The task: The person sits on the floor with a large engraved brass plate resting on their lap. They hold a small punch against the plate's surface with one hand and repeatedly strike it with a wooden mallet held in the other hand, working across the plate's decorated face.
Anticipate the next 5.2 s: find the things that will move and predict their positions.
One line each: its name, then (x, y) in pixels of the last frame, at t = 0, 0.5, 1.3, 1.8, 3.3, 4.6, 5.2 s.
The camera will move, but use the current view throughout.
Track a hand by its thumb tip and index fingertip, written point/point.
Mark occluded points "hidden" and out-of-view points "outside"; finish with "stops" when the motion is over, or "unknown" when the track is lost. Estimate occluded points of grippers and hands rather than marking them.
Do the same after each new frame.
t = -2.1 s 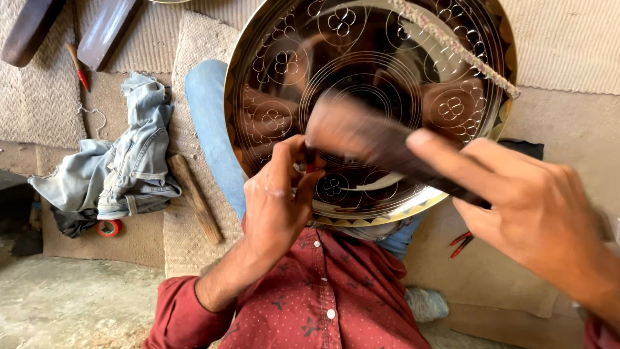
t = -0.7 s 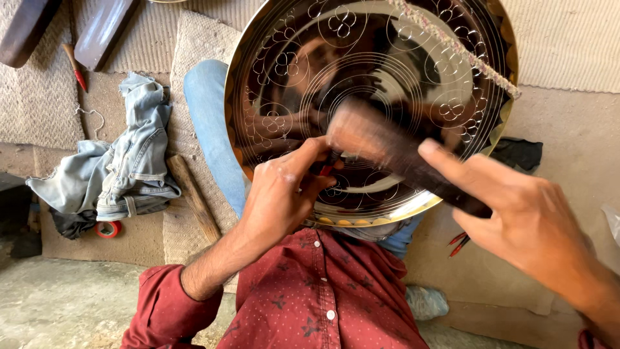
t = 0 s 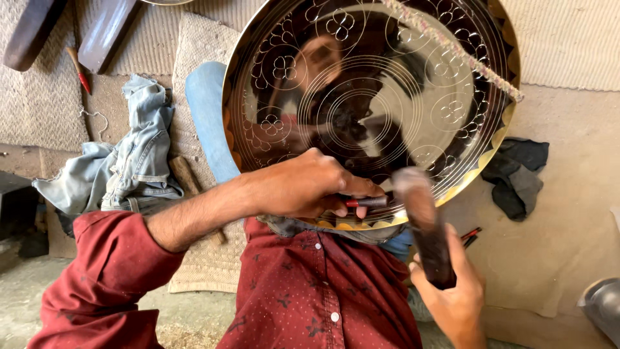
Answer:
dark wooden mallet: (426, 228) (444, 208) (417, 167) (395, 136) (399, 155) (433, 216) (444, 193)
small metal punch with red band: (363, 203) (352, 173) (326, 162) (306, 158) (316, 166) (371, 189) (333, 163)
left hand: (350, 214)/(390, 194) (332, 186)/(363, 157) (325, 173)/(330, 136) (316, 174)/(298, 147) (329, 176)/(309, 149) (347, 195)/(378, 176) (334, 182)/(331, 142)
right hand: (416, 265)/(447, 224) (435, 246)/(474, 218) (461, 217)/(449, 153) (458, 185)/(424, 118) (462, 194)/(419, 129) (436, 258)/(460, 208) (449, 229)/(475, 191)

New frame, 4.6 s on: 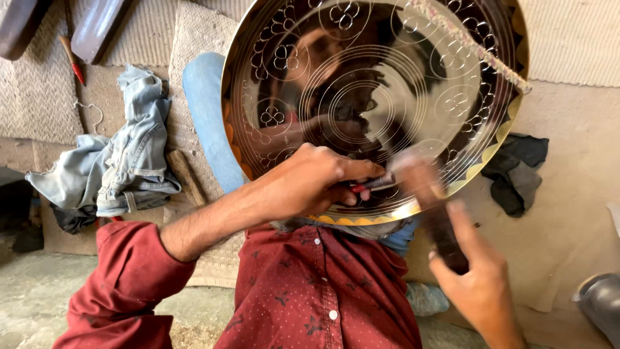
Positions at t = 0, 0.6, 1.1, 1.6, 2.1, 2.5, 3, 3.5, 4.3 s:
dark wooden mallet: (432, 211) (444, 188) (420, 138) (384, 137) (467, 64) (407, 129) (475, 153) (427, 225) (522, 314)
small metal punch with red band: (371, 184) (333, 157) (334, 159) (313, 168) (307, 167) (326, 160) (365, 171) (377, 200) (378, 207)
left hand: (347, 190)/(378, 171) (334, 177)/(331, 136) (332, 176)/(330, 139) (327, 177)/(300, 154) (329, 177)/(297, 159) (339, 176)/(319, 145) (358, 190)/(375, 153) (360, 211)/(398, 198) (356, 214)/(405, 204)
right hand: (434, 254)/(460, 203) (448, 225)/(476, 186) (471, 186)/(453, 118) (476, 169)/(408, 113) (466, 152)/(463, 39) (477, 179)/(429, 104) (466, 218)/(495, 138) (420, 260)/(455, 229) (445, 278)/(491, 278)

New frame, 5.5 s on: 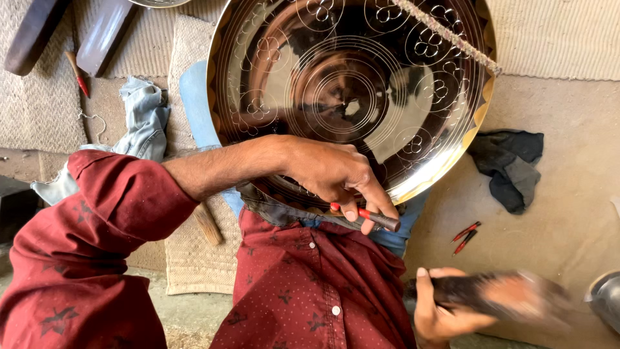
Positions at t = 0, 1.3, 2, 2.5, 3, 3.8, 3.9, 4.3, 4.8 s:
dark wooden mallet: (484, 295) (475, 159) (459, 170) (452, 186) (458, 167) (458, 262) (444, 250) (513, 265) (492, 241)
small metal punch with red band: (370, 215) (334, 154) (362, 167) (355, 160) (367, 165) (374, 217) (375, 217) (384, 206) (382, 200)
left hand: (353, 224)/(405, 225) (340, 176)/(328, 137) (360, 188)/(377, 150) (348, 181)/(351, 141) (365, 183)/(376, 146) (359, 226)/(409, 220) (353, 221)/(403, 217) (361, 213)/(408, 205) (355, 206)/(403, 193)
right hand: (428, 273)/(493, 279) (476, 199)/(520, 162) (475, 220)/(486, 148) (457, 231)/(481, 178) (455, 225)/(485, 151) (426, 264)/(457, 254) (426, 263)/(448, 248) (439, 263)/(515, 260) (438, 257)/(495, 233)

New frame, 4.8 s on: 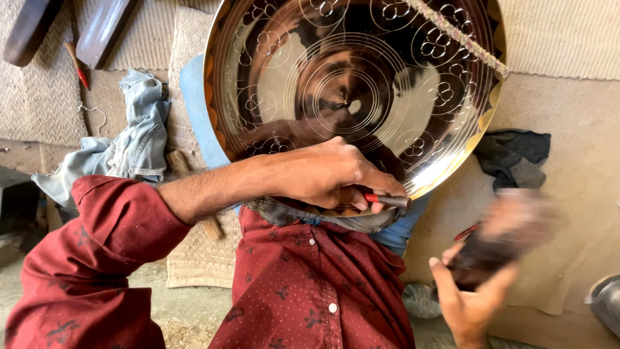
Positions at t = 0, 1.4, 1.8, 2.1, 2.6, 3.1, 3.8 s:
dark wooden mallet: (494, 242) (421, 151) (473, 67) (431, 111) (450, 176) (447, 219) (486, 242)
small metal punch with red band: (383, 200) (349, 161) (328, 154) (341, 152) (375, 171) (389, 192) (391, 196)
left hand: (356, 205)/(404, 193) (350, 174)/(350, 142) (345, 168)/(322, 143) (350, 172)/(338, 142) (368, 184)/(381, 155) (375, 204)/(416, 182) (375, 206)/(424, 194)
right hand: (438, 257)/(497, 235) (482, 196)/(446, 121) (487, 158)/(502, 61) (478, 172)/(457, 74) (483, 225)/(483, 172) (436, 256)/(474, 222) (445, 245)/(479, 241)

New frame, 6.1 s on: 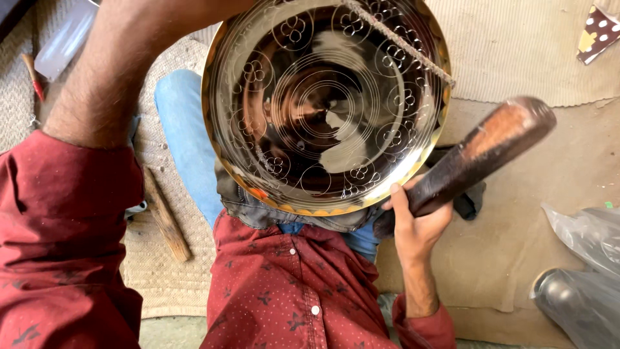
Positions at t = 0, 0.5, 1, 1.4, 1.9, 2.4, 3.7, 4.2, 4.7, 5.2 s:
dark wooden mallet: (467, 163) (458, 178) (475, 215) (454, 198) (469, 204) (499, 245) (377, 138) (378, 134) (389, 133) (433, 155)
small metal punch with red band: hidden hidden hidden (334, 147) (352, 170) (356, 177) (300, 156) (306, 155) (319, 149) (348, 166)
right hand: (396, 184)/(412, 183) (384, 199)/(394, 199) (399, 205)/(423, 196) (396, 219)/(422, 201) (409, 229)/(441, 224) (436, 235)/(510, 230) (446, 176)/(398, 115) (437, 168)/(423, 102) (440, 177)/(415, 112) (426, 214)/(442, 151)

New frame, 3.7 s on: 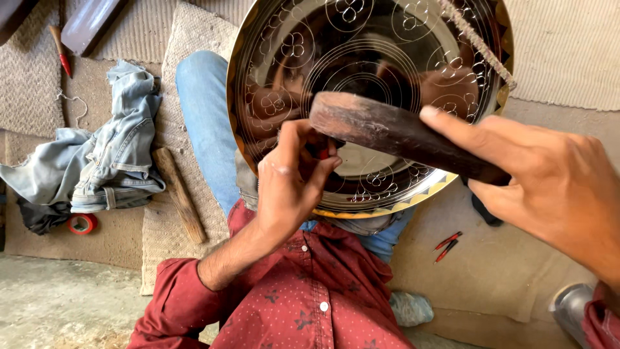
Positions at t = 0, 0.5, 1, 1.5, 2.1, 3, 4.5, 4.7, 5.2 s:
dark wooden mallet: (407, 136) (409, 133) (420, 130) (466, 158) (459, 263) (472, 232) (409, 126) (403, 135) (464, 83)
small metal punch with red band: (323, 149) (329, 149) (343, 144) (371, 163) (376, 214) (384, 189) (327, 140) (323, 145) (318, 142)
left hand: (335, 158)/(317, 127) (337, 159)/(324, 128) (342, 163)/(341, 127) (359, 173)/(381, 153) (353, 212)/(401, 219) (367, 193)/(416, 191) (333, 152)/(323, 120) (333, 152)/(316, 123) (334, 151)/(311, 127)
right hand: (479, 183)/(435, 113) (470, 174)/(466, 102) (472, 182)/(453, 111) (451, 219)/(477, 155) (410, 238)/(437, 239) (411, 233)/(457, 231) (484, 183)/(448, 117) (483, 182)/(438, 112) (486, 153)/(486, 67)

